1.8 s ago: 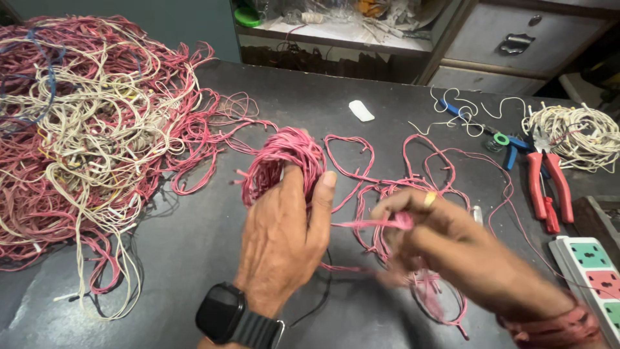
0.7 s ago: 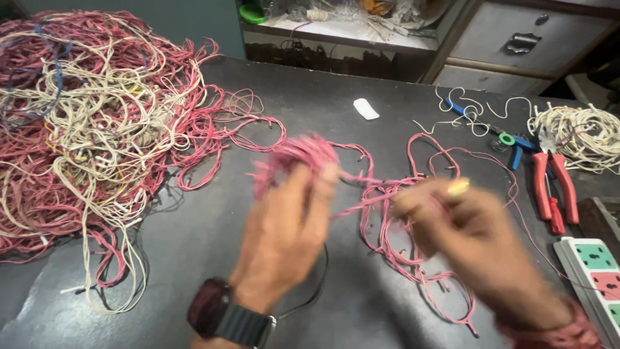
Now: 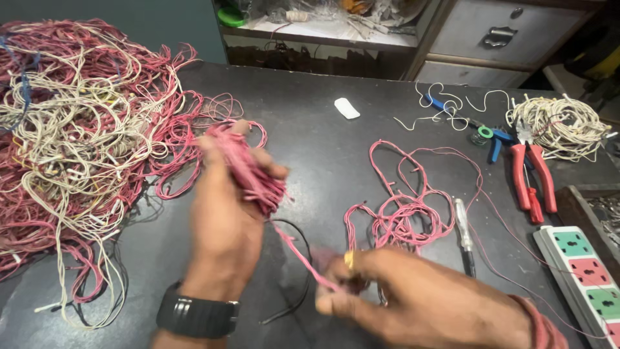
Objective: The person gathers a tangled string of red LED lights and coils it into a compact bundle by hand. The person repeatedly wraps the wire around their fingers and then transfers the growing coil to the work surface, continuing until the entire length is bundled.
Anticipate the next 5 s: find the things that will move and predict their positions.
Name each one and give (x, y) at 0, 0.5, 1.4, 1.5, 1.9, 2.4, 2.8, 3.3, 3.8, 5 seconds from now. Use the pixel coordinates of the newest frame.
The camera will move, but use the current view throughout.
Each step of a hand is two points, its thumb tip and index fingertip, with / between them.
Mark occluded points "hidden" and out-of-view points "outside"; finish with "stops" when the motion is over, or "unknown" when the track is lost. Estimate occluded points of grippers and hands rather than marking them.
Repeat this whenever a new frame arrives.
red LED light string coil: (247, 173) (348, 259) (354, 242) (348, 243) (250, 171) (310, 191) (273, 176) (313, 194) (345, 228) (254, 174)
left hand: (200, 142)/(245, 122) (329, 181)/(355, 270) (346, 200)/(367, 263) (317, 176)/(359, 254) (188, 138)/(244, 123) (343, 199)/(322, 228) (218, 147)/(283, 161) (340, 194)/(334, 229) (290, 157)/(366, 213) (186, 135)/(247, 126)
right hand: (328, 302)/(331, 294) (391, 208)/(382, 213) (397, 212)/(398, 211) (389, 211)/(381, 218) (317, 282)/(331, 281) (394, 214)/(383, 230) (377, 233)/(386, 249) (417, 184)/(411, 197) (386, 207)/(383, 224) (356, 262)/(364, 260)

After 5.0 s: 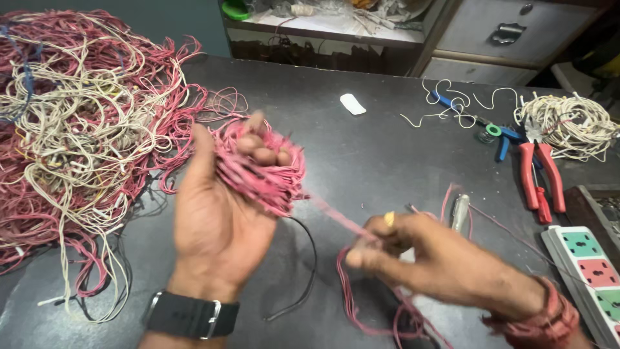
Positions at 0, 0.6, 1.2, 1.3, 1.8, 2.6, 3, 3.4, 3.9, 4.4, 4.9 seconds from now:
red LED light string coil: (260, 170) (356, 288) (173, 158) (192, 159) (307, 218) (295, 223) (233, 165) (315, 209) (223, 163) (323, 213) (227, 168)
left hand: (191, 129)/(254, 121) (343, 223)/(350, 301) (85, 114)/(134, 116) (105, 107)/(162, 118) (238, 136)/(331, 180) (254, 161)/(319, 207) (170, 120)/(233, 110) (345, 205)/(353, 227) (152, 132)/(210, 115) (352, 208)/(329, 263) (162, 141)/(217, 121)
right hand: (361, 261)/(369, 259) (420, 195)/(420, 224) (572, 155)/(558, 188) (560, 164)/(565, 181) (369, 200)/(344, 213) (327, 234)/(345, 168) (289, 291)/(287, 286) (381, 222)/(389, 214) (341, 258)/(354, 264) (390, 210)/(392, 207) (343, 253)/(352, 269)

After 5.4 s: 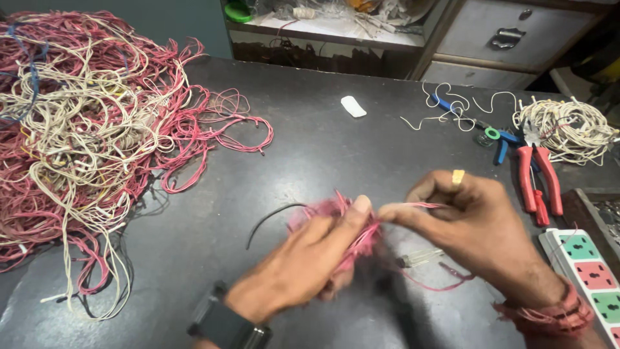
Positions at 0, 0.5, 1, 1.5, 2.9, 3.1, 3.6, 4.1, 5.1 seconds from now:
red LED light string coil: (339, 228) (237, 167) (226, 163) (312, 203) (323, 204) (328, 222) (322, 231) (330, 267) (336, 215)
left hand: (359, 207)/(364, 260) (175, 124)/(232, 105) (153, 130)/(222, 110) (352, 199)/(344, 246) (334, 174)/(359, 184) (336, 185)/(357, 223) (328, 172)/(348, 214) (337, 174)/(356, 261) (333, 189)/(329, 204)
right hand: (397, 214)/(407, 216) (346, 250)/(357, 280) (327, 264)/(321, 286) (405, 192)/(399, 207) (383, 198)/(389, 202) (377, 201)/(375, 207) (360, 202)/(362, 223) (357, 248)/(337, 206) (372, 212)/(377, 202)

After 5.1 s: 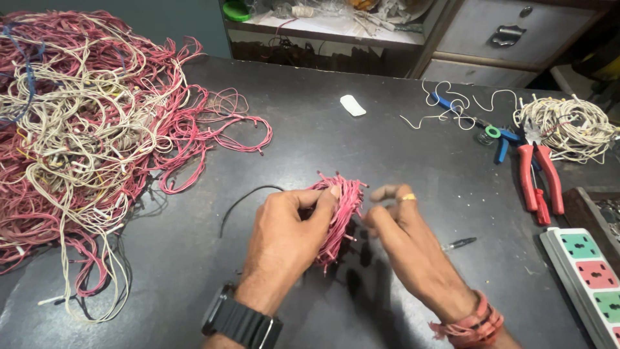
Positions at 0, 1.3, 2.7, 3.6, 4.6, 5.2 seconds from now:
red LED light string coil: (336, 215) (348, 211) (352, 214) (356, 248) (351, 249) (349, 236)
left hand: (333, 189)/(329, 204) (332, 196)/(325, 187) (356, 191)/(362, 187) (363, 223)/(356, 208) (357, 208)/(363, 210) (358, 206)/(358, 209)
right hand: (372, 212)/(377, 202) (369, 200)/(365, 216) (381, 195)/(377, 188) (376, 223)/(362, 209) (372, 221)/(368, 213) (369, 219)/(363, 214)

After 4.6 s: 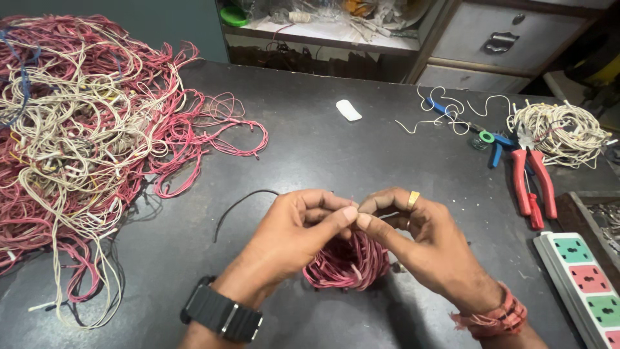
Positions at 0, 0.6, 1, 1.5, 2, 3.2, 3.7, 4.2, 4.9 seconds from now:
red LED light string coil: (346, 254) (343, 240) (340, 242) (338, 234) (332, 213) (342, 233) (326, 222) (345, 223) (354, 221)
left hand: (351, 213)/(358, 214) (352, 211)/(353, 213) (345, 212)/(348, 213) (347, 212)/(337, 202) (331, 205)/(303, 171) (337, 198)/(334, 185) (333, 200)/(317, 186) (348, 202)/(348, 173) (350, 203)/(362, 169)
right hand: (366, 226)/(363, 217) (364, 223)/(357, 219) (359, 224)/(356, 219) (375, 200)/(373, 200) (415, 179)/(413, 175) (392, 216)/(386, 212) (448, 266)/(452, 267) (382, 265)/(390, 180) (372, 224)/(352, 239)

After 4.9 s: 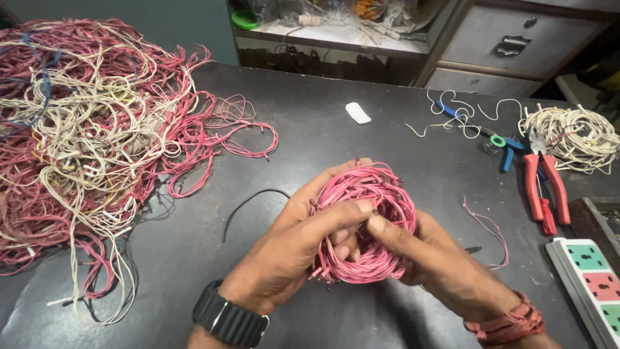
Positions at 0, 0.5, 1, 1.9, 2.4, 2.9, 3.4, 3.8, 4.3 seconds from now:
red LED light string coil: (363, 223) (350, 275) (345, 244) (333, 213) (338, 209) (347, 235) (348, 234) (349, 255) (348, 248)
left hand: (361, 205)/(372, 172) (373, 304)/(356, 277) (367, 228)/(370, 235) (347, 201)/(365, 210) (372, 202)/(367, 213) (348, 245)/(353, 245) (353, 223)/(326, 226) (357, 230)/(351, 182) (337, 210)/(349, 176)
right hand: (381, 226)/(360, 241) (365, 280)/(356, 257) (391, 210)/(383, 218) (365, 218)/(364, 239) (364, 229)/(354, 236) (357, 237)/(358, 231) (371, 212)/(377, 241) (372, 224)/(374, 222) (372, 234)/(376, 218)

